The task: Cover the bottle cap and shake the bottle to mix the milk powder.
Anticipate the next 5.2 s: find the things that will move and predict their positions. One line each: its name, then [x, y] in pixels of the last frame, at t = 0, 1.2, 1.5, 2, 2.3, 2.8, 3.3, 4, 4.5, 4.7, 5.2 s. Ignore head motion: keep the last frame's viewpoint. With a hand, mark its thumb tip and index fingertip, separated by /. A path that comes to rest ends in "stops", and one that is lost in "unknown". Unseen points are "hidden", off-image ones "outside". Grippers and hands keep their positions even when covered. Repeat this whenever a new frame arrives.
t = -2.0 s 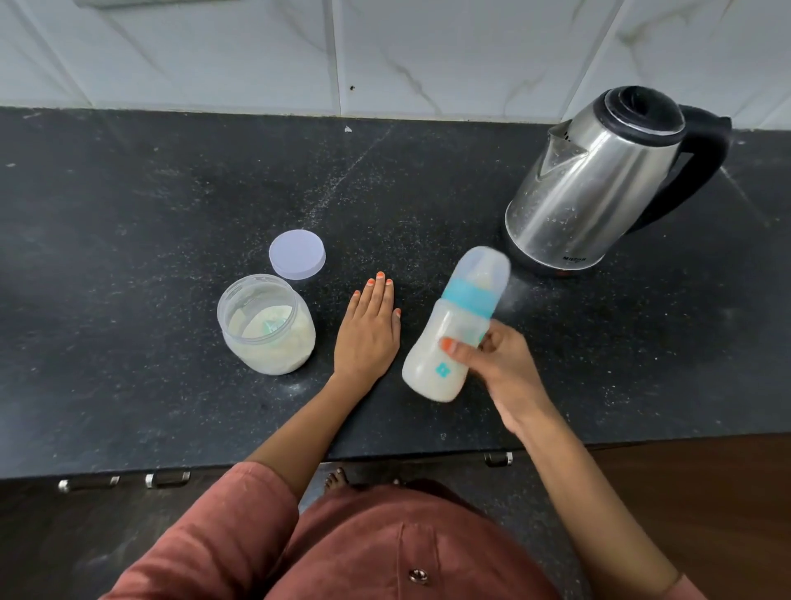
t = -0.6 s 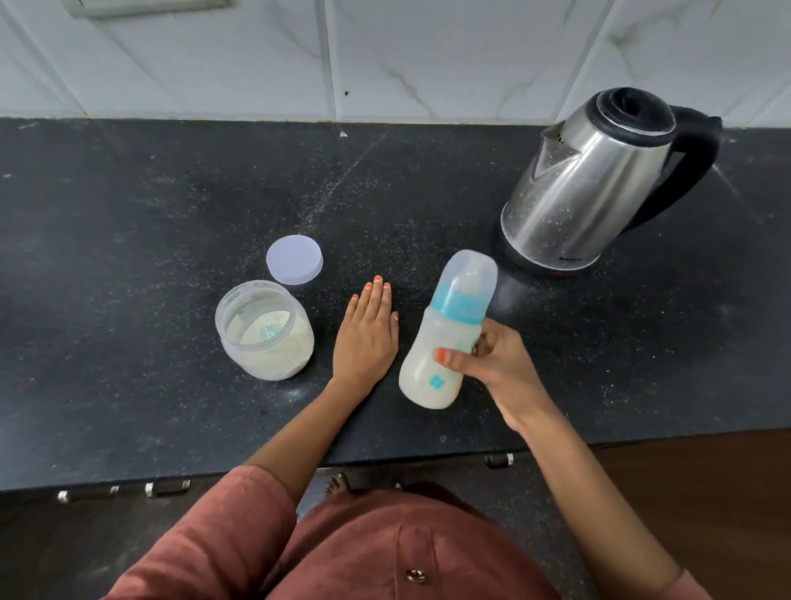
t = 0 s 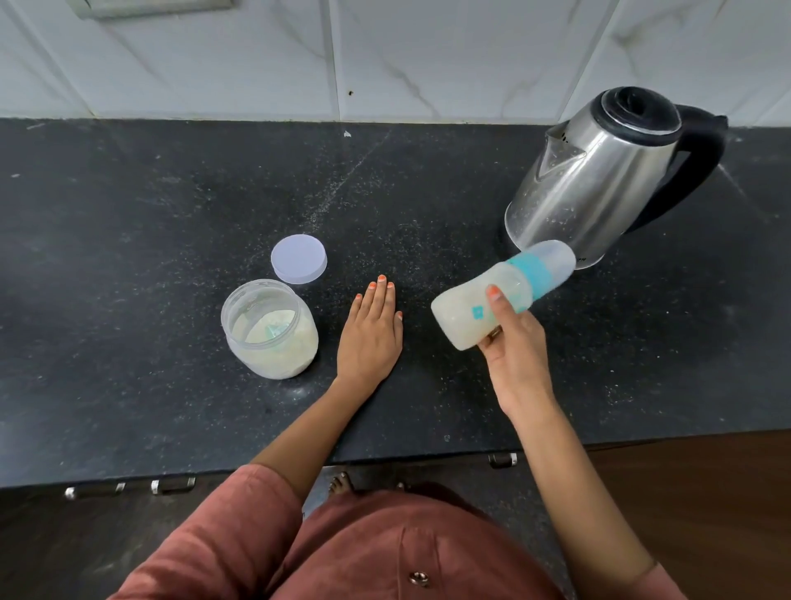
baby bottle with blue collar and clear cap: [502, 296] [464, 315] [508, 294] [472, 325] [496, 310] [461, 335] [487, 310] [455, 338] [506, 301] [462, 328] [472, 321]
right hand: [485, 294]/[489, 279] [448, 321]/[452, 299] [490, 291]/[492, 273] [457, 342]/[459, 312] [489, 303]/[483, 288] [439, 355]/[447, 329] [472, 307]/[480, 293] [429, 355]/[444, 328] [482, 300]/[493, 282] [445, 344]/[446, 318] [449, 347]/[458, 312]

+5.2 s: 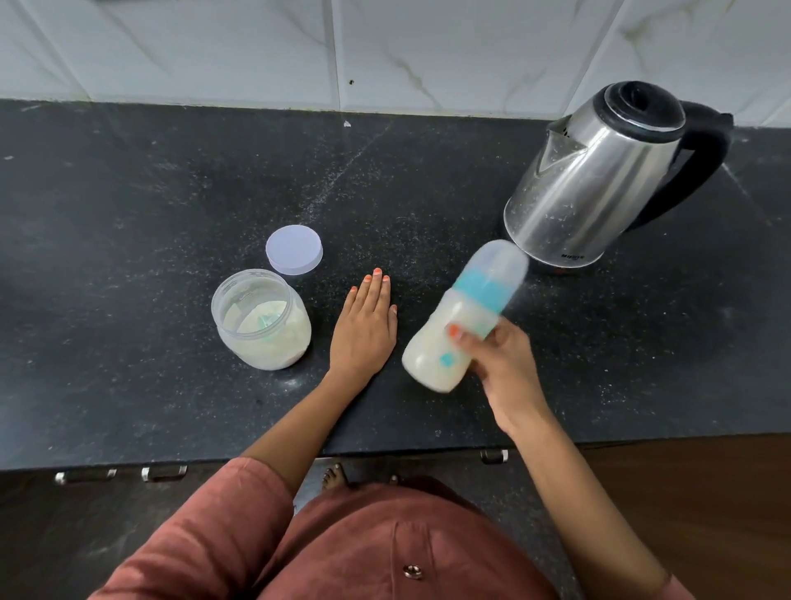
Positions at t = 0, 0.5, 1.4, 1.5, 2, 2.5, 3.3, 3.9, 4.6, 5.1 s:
baby bottle with blue collar and clear cap: [465, 317] [497, 298] [477, 313] [436, 348] [452, 330] [491, 300] [491, 300] [434, 341] [481, 308] [441, 337]
right hand: [440, 342]/[451, 307] [483, 290]/[485, 277] [457, 303]/[464, 292] [411, 365]/[422, 339] [427, 346]/[438, 318] [477, 295]/[479, 282] [484, 289]/[480, 280] [412, 360]/[420, 333] [468, 301]/[470, 288] [420, 350]/[428, 328]

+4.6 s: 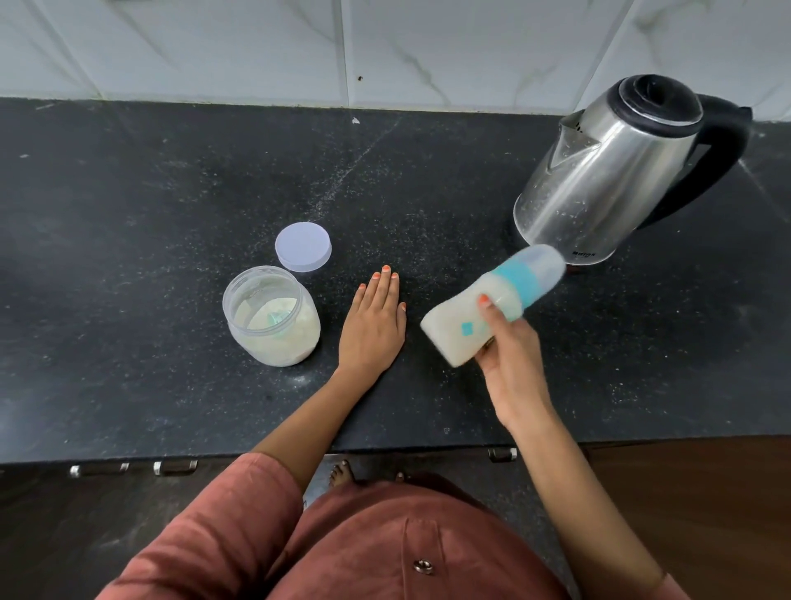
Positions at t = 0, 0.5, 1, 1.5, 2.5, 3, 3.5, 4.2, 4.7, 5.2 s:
baby bottle with blue collar and clear cap: [492, 306] [451, 334] [466, 332] [501, 300] [444, 349] [474, 316] [514, 296] [471, 326] [485, 324] [525, 286]
right hand: [479, 299]/[480, 285] [430, 347]/[438, 326] [458, 338]/[451, 320] [496, 289]/[491, 279] [425, 367]/[431, 341] [465, 319]/[461, 302] [493, 291]/[499, 278] [469, 321]/[458, 309] [509, 290]/[453, 297] [533, 285]/[506, 259]

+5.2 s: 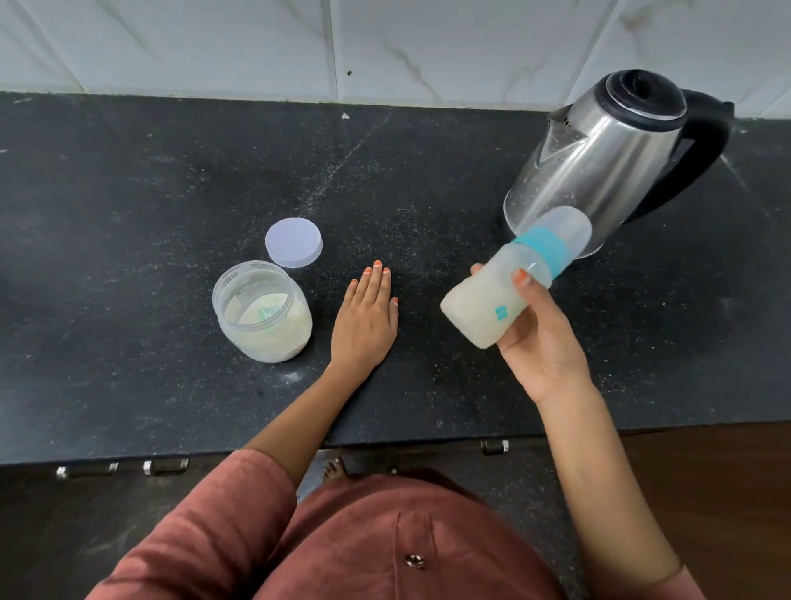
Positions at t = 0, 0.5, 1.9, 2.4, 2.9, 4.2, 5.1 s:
baby bottle with blue collar and clear cap: [515, 277] [506, 292] [494, 290] [478, 303] [434, 341] [481, 289] [464, 303]
right hand: [523, 276]/[497, 252] [491, 291]/[494, 274] [476, 291]/[485, 272] [459, 303]/[463, 286] [410, 361]/[422, 330] [464, 284]/[471, 273] [445, 299]/[451, 288]

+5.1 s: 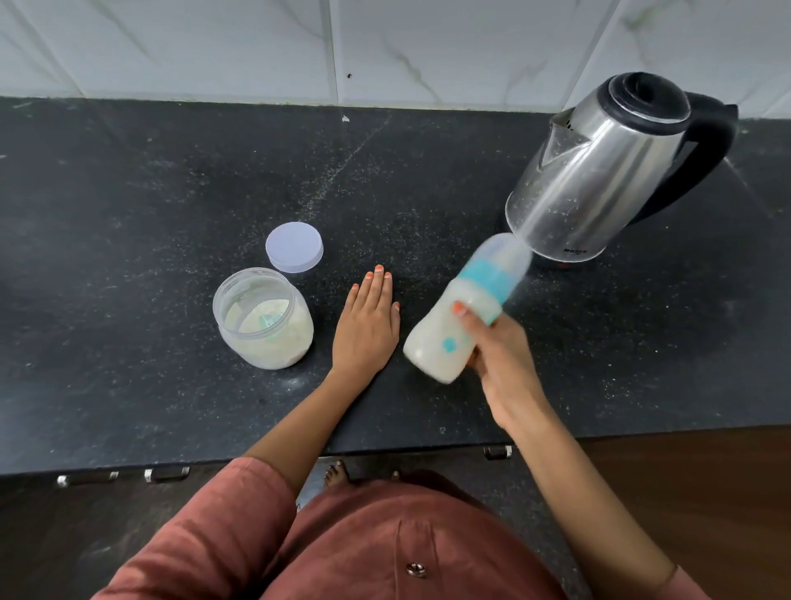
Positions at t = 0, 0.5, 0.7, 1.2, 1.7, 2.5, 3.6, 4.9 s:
baby bottle with blue collar and clear cap: [467, 309] [437, 342] [500, 287] [461, 310] [428, 353] [435, 341] [437, 324] [456, 315]
right hand: [447, 306]/[454, 295] [413, 361]/[421, 330] [475, 283]/[483, 267] [435, 314]/[448, 292] [410, 368]/[414, 345] [418, 355]/[423, 330] [420, 332]/[426, 312] [431, 329]/[441, 303]

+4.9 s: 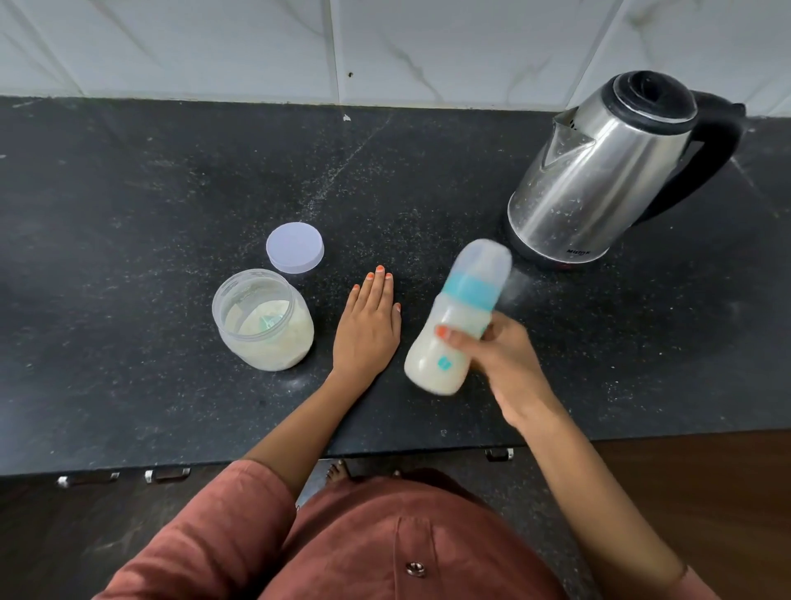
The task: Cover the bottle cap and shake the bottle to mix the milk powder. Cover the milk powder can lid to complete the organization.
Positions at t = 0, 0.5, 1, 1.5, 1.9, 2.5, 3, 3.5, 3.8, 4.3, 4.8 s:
baby bottle with blue collar and clear cap: [457, 318] [487, 292] [458, 310] [432, 335] [459, 265] [457, 204] [451, 197] stops
left hand: [394, 303]/[383, 273] [396, 303]/[384, 274] [397, 301]/[385, 272] [397, 305]/[385, 270] [396, 300]/[385, 270] [394, 304]/[383, 283] [394, 305]/[383, 284] [394, 301]/[384, 273] [403, 297]/[401, 265] [274, 276]/[264, 228] [271, 358]/[237, 261]
right hand: [432, 332]/[443, 305] [460, 293]/[471, 277] [439, 315]/[443, 296] [412, 353]/[418, 328] [427, 280]/[458, 252] [428, 214]/[470, 199] [423, 216]/[464, 190] [466, 261]/[469, 247] [445, 274]/[445, 264] [326, 250]/[331, 236] [278, 274]/[278, 222]

